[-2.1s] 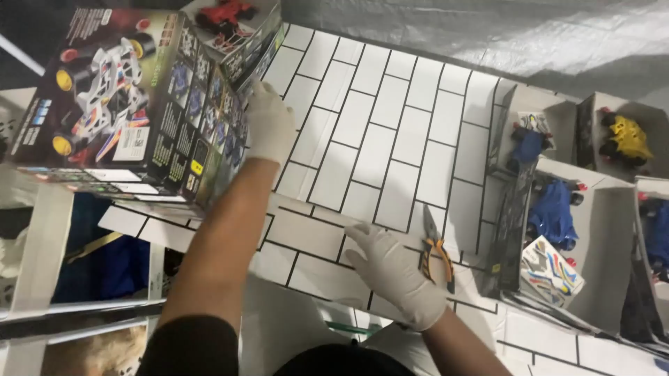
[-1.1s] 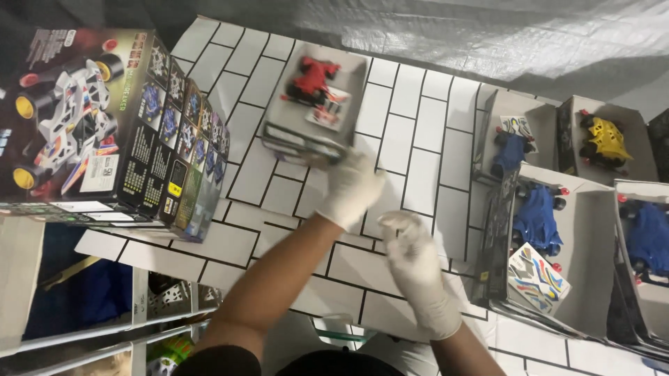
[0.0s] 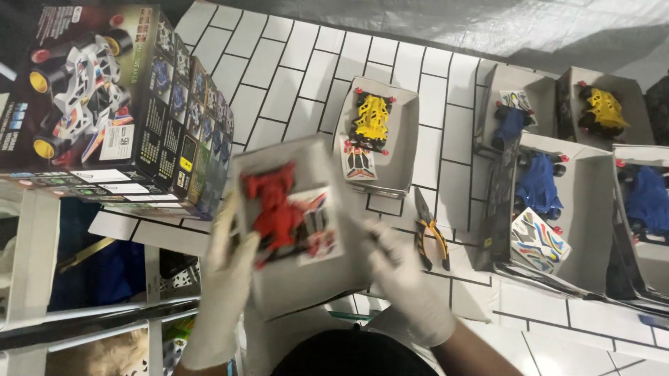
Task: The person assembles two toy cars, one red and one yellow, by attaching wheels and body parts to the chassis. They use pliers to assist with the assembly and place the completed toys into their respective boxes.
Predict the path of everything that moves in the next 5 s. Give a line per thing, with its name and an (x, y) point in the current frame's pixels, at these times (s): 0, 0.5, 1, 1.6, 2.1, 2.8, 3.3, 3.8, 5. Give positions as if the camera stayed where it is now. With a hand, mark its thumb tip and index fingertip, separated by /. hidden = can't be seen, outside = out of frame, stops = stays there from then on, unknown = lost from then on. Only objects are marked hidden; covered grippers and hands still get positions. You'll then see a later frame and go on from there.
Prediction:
gray cardboard tray for the red car: (298, 225) (322, 229) (338, 231) stops
red toy car body: (276, 212) (306, 209) (319, 204) (325, 235) (325, 234) (327, 233) (326, 230) (333, 250) (322, 231)
black toy car chassis: (277, 219) (306, 216) (319, 211) (325, 241) (326, 240) (327, 239) (326, 236) hidden (323, 238)
left hand: (258, 236)/(239, 189) (284, 237)/(283, 198) (339, 254)/(322, 211) (348, 283)/(330, 243) (342, 275)/(330, 244) (342, 274)/(330, 242) (340, 271)/(331, 240) (337, 275)/(331, 242) (339, 276)/(332, 241)
right hand: (367, 245)/(355, 224) (356, 250)/(361, 235) (340, 196)/(335, 176) (346, 212)/(359, 218) (348, 208)/(350, 208) (350, 209)/(342, 208) (343, 207)/(333, 197) (309, 204)/(318, 205) (312, 202)/(315, 182)

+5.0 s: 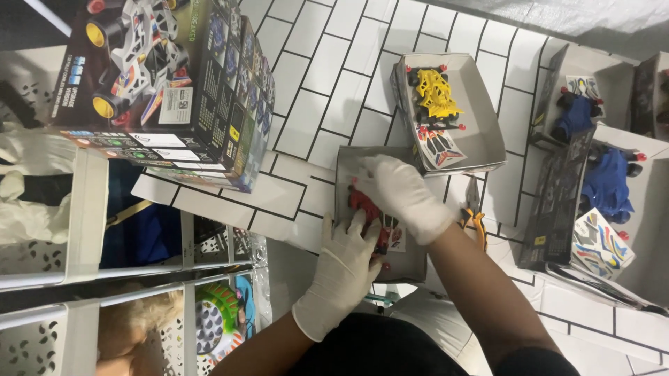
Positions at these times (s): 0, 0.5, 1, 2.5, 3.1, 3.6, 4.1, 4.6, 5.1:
red toy car body: (365, 212) (371, 207) (377, 199) (352, 172) (354, 172) (360, 178) (367, 181) (344, 172) (373, 190)
black toy car chassis: (366, 219) (371, 213) (376, 204) (352, 178) (354, 178) (359, 183) (365, 186) (342, 177) (370, 195)
left hand: (380, 260)/(376, 224) (379, 261)/(376, 223) (392, 220)/(380, 195) (368, 174)/(351, 155) (368, 174)/(344, 151) (375, 193)/(365, 178) (378, 197)/(371, 180) (358, 185)/(351, 173) (390, 181)/(392, 175)
right hand: (357, 182)/(359, 161) (376, 214)/(361, 179) (383, 193)/(377, 154) (373, 227)/(380, 221) (370, 228)/(378, 216) (372, 215)/(381, 205) (385, 221)/(391, 227) (406, 228)/(413, 237) (376, 237)/(397, 182)

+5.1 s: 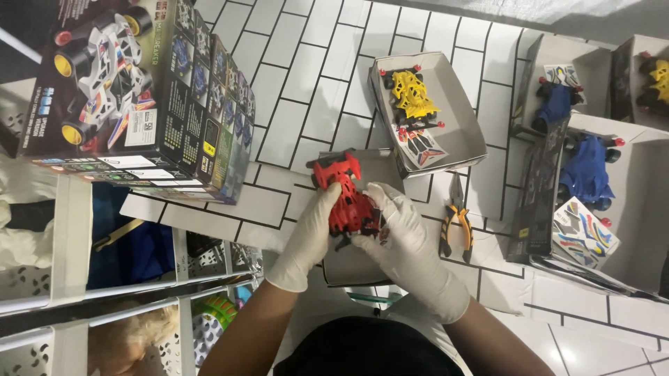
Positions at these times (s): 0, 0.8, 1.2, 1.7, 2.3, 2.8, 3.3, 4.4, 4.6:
red toy car body: (345, 194) (323, 193) (303, 178) (322, 207) (357, 212) (348, 224) (354, 231) stops
black toy car chassis: (344, 200) (332, 193) (316, 184) (347, 207) (323, 206) (337, 217) (321, 219) (346, 239) (346, 239)
left hand: (357, 185)/(364, 178) (339, 179)/(333, 172) (312, 171)/(314, 163) (344, 176)/(349, 169) (324, 190)/(332, 196) (357, 205)/(358, 203) (305, 193)/(308, 189) (383, 203)/(383, 179) (381, 192)/(378, 168)
right hand: (357, 240)/(371, 185) (355, 227)/(366, 220) (367, 233)/(367, 215) (348, 239)/(361, 198) (371, 244)/(391, 201) (378, 228)/(390, 197) (438, 197)/(424, 206) (370, 193)/(373, 183) (364, 184)/(370, 176)

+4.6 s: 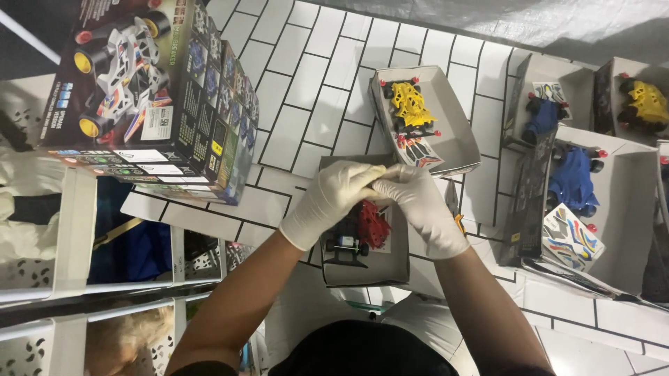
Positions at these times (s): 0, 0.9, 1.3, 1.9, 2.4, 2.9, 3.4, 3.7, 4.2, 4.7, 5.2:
black toy car chassis: (346, 236) (345, 223) (348, 223) (353, 231) (355, 235) (355, 235) (355, 235) (355, 235) (355, 235) (354, 232) (354, 225)
left hand: (382, 193)/(380, 169) (327, 193)/(328, 175) (344, 209)/(338, 193) (331, 188)/(331, 184) (319, 159)/(326, 165) (373, 214)/(375, 189) (363, 194)/(364, 178) (342, 181)/(349, 162) (351, 215)/(347, 196) (342, 192)/(317, 159) (356, 217)/(355, 193)
right hand: (366, 185)/(370, 178) (346, 215)/(345, 184) (345, 219)/(344, 191) (332, 227)/(336, 187) (396, 204)/(397, 196) (373, 203)/(372, 194) (359, 187)/(363, 182) (364, 178)/(356, 169) (363, 180)/(355, 171) (362, 216)/(357, 196) (367, 215)/(369, 198)

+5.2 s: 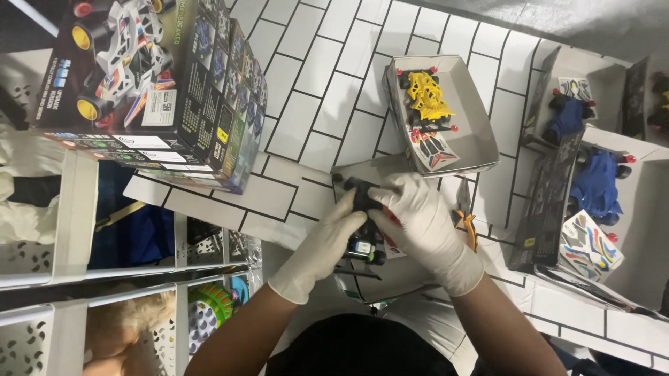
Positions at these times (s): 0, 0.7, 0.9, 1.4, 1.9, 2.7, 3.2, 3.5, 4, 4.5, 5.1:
black toy car chassis: (363, 225) (372, 252) (370, 248) stops
left hand: (365, 217)/(364, 191) (386, 241)/(394, 225) (373, 229)/(386, 209) (365, 244)/(376, 232) (372, 233)/(390, 218) (375, 229)/(374, 214) (367, 245)/(379, 224) (369, 237)/(377, 215) (358, 243)/(365, 221) (363, 228)/(364, 207) (368, 232)/(374, 207)
right hand: (376, 213)/(378, 195) (382, 227)/(384, 212) (392, 214)/(392, 207) (376, 223)/(376, 224) (390, 227)/(386, 232) (384, 220)/(380, 222) (376, 226)/(373, 223) (380, 217)/(374, 221) (369, 222)/(371, 216) (375, 222)/(380, 222) (379, 224)/(378, 228)

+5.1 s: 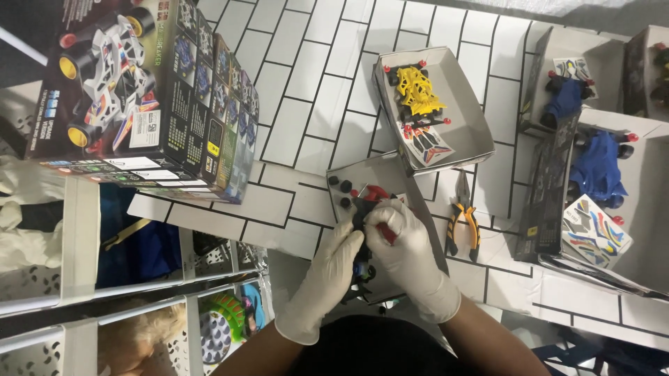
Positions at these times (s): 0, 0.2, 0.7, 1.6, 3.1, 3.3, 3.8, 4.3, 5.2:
gray cardboard tray for the red car: (384, 227) (384, 227) (375, 219) (355, 208) stops
black toy car chassis: (362, 247) (348, 241) (332, 233) (326, 227) (326, 213) (324, 216) (332, 251) (332, 251) (335, 228)
small red-handled screwdriver: (386, 232) (398, 225) hidden hidden hidden hidden hidden hidden hidden
left hand: (359, 232)/(366, 206) (349, 242)/(351, 236) (339, 226)/(349, 207) (346, 237)/(354, 233) (363, 226)/(343, 207) (356, 228)/(321, 201) (374, 233)/(380, 202) (361, 189)/(355, 180) (343, 215)/(336, 191)
right hand: (372, 223)/(371, 227) (382, 218)/(380, 223) (417, 242)/(421, 229) (373, 242)/(373, 218) (386, 229)/(375, 226) (409, 217)/(405, 204) (369, 221)/(366, 209) (354, 188)/(354, 180) (365, 243)/(372, 235)

